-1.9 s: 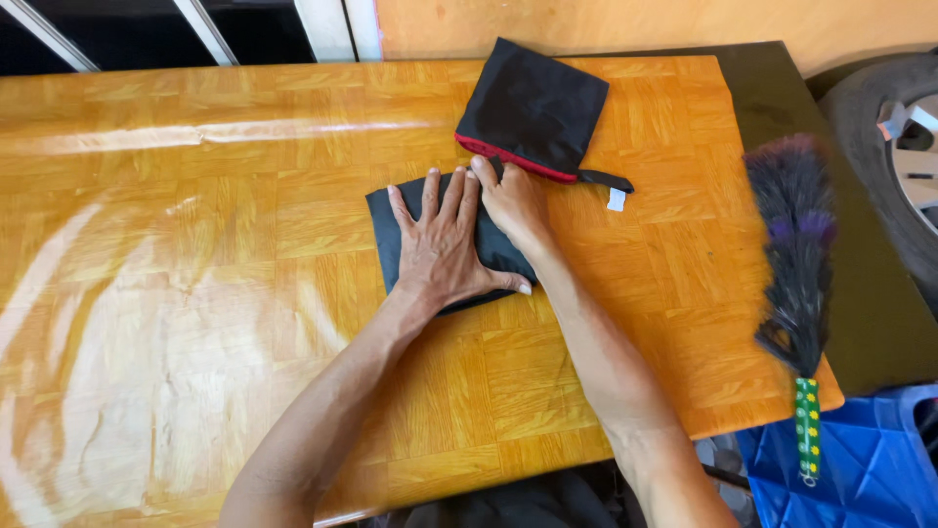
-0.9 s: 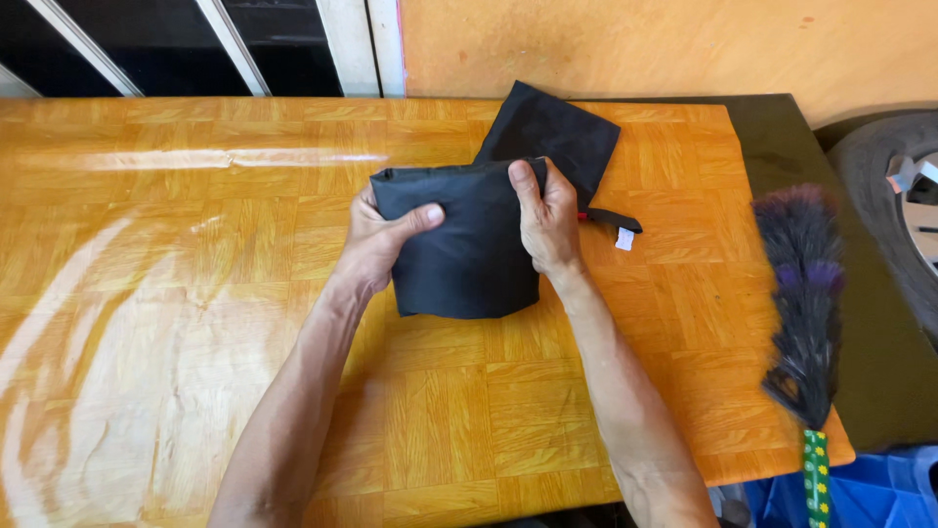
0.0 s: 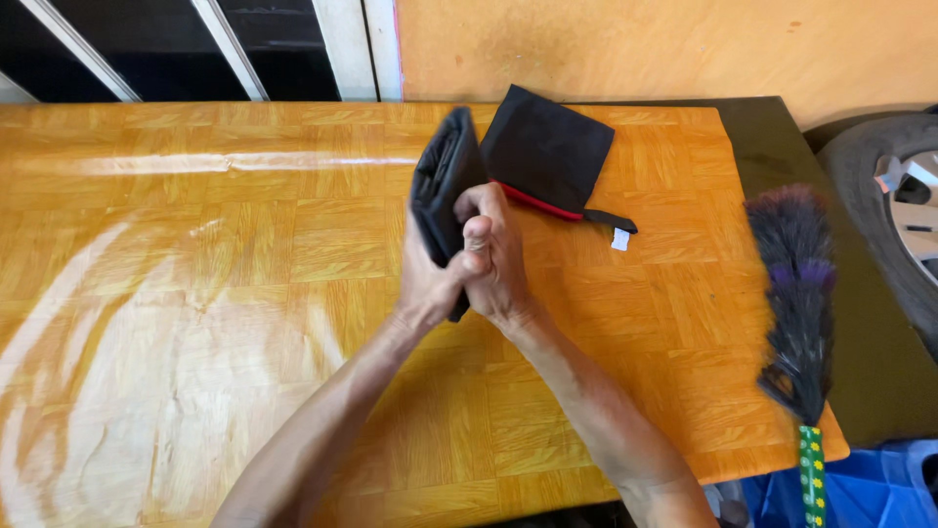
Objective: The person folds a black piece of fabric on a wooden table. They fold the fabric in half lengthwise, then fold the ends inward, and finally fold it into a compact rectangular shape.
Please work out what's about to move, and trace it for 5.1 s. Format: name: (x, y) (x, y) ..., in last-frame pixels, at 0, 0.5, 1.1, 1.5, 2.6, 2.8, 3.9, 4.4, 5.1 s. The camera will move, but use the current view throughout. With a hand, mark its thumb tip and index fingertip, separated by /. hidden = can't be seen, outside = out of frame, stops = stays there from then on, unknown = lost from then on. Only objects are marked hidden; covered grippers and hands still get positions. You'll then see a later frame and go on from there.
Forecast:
folded black fabric: (447, 198) (462, 220) (463, 220) (466, 228) (500, 238) (496, 239) (503, 270) (440, 254) (444, 250)
left hand: (484, 248)/(443, 178) (448, 212)/(419, 181) (448, 221)/(422, 188) (446, 234)/(426, 208) (464, 246)/(449, 226) (467, 244)/(451, 227) (502, 243)/(468, 214) (435, 216)/(386, 157) (425, 213)/(413, 187)
right hand: (484, 223)/(460, 209) (487, 190)/(559, 127) (502, 210)/(538, 153) (526, 218)/(553, 205) (450, 246)/(427, 208) (448, 239)/(437, 230) (594, 158)/(570, 164) (443, 227)/(461, 190) (425, 240)/(456, 190)

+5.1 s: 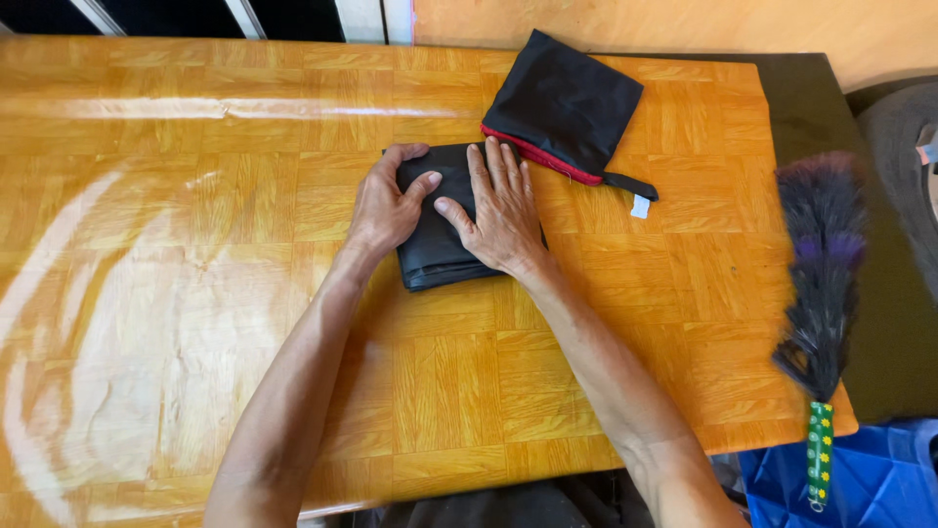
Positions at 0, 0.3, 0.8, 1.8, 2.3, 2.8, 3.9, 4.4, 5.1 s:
folded black fabric: (457, 216) (459, 214) (480, 201) (445, 246) (441, 250) (470, 251) (549, 252) (546, 269) (554, 270)
black pouch with red zipper: (563, 107) (563, 107) (563, 107) (563, 107) (563, 107) (563, 107) (513, 131) (494, 158) (533, 151)
left hand: (438, 175)/(426, 146) (432, 161)/(425, 131) (425, 132)/(323, 54) (478, 206)/(460, 165) (470, 244)/(411, 190) (514, 284)/(437, 195) (479, 171)/(468, 190) (464, 208)/(473, 212) (558, 183)/(562, 178)
right hand: (438, 204)/(472, 150) (419, 245)/(436, 182) (506, 204)/(499, 142) (471, 181)/(490, 193) (457, 171)/(490, 196) (487, 200)/(519, 210) (582, 209)/(584, 200) (571, 229)/(581, 199) (575, 230)/(599, 201)

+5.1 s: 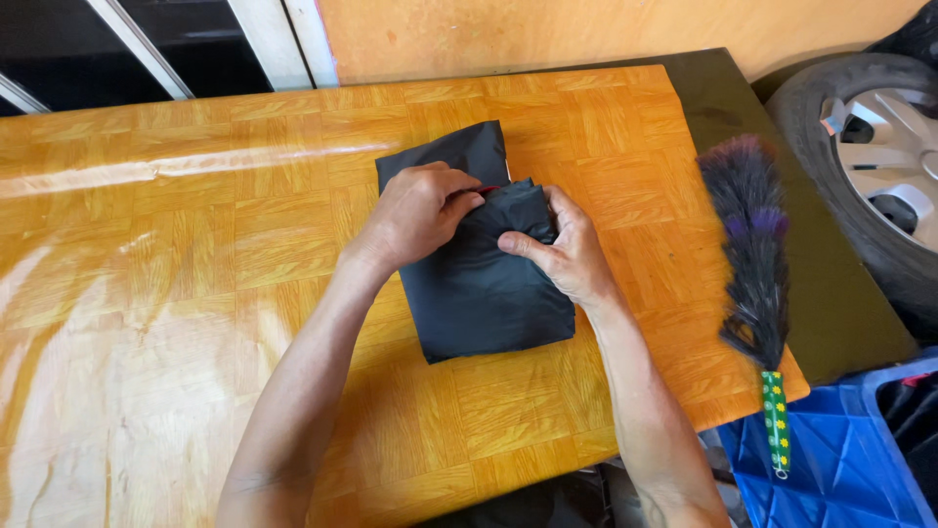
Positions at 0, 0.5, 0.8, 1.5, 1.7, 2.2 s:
folded black fabric: (484, 279) (484, 297) (490, 296) (551, 269) (551, 257) (529, 275)
black pouch with red zipper: (444, 169) (426, 190) (431, 184) (449, 139) (423, 142) (425, 135)
right hand: (496, 238)/(516, 206) (486, 248)/(521, 214) (490, 248)/(518, 208) (520, 239)/(517, 179) (518, 231)/(512, 176) (489, 245)/(497, 214)

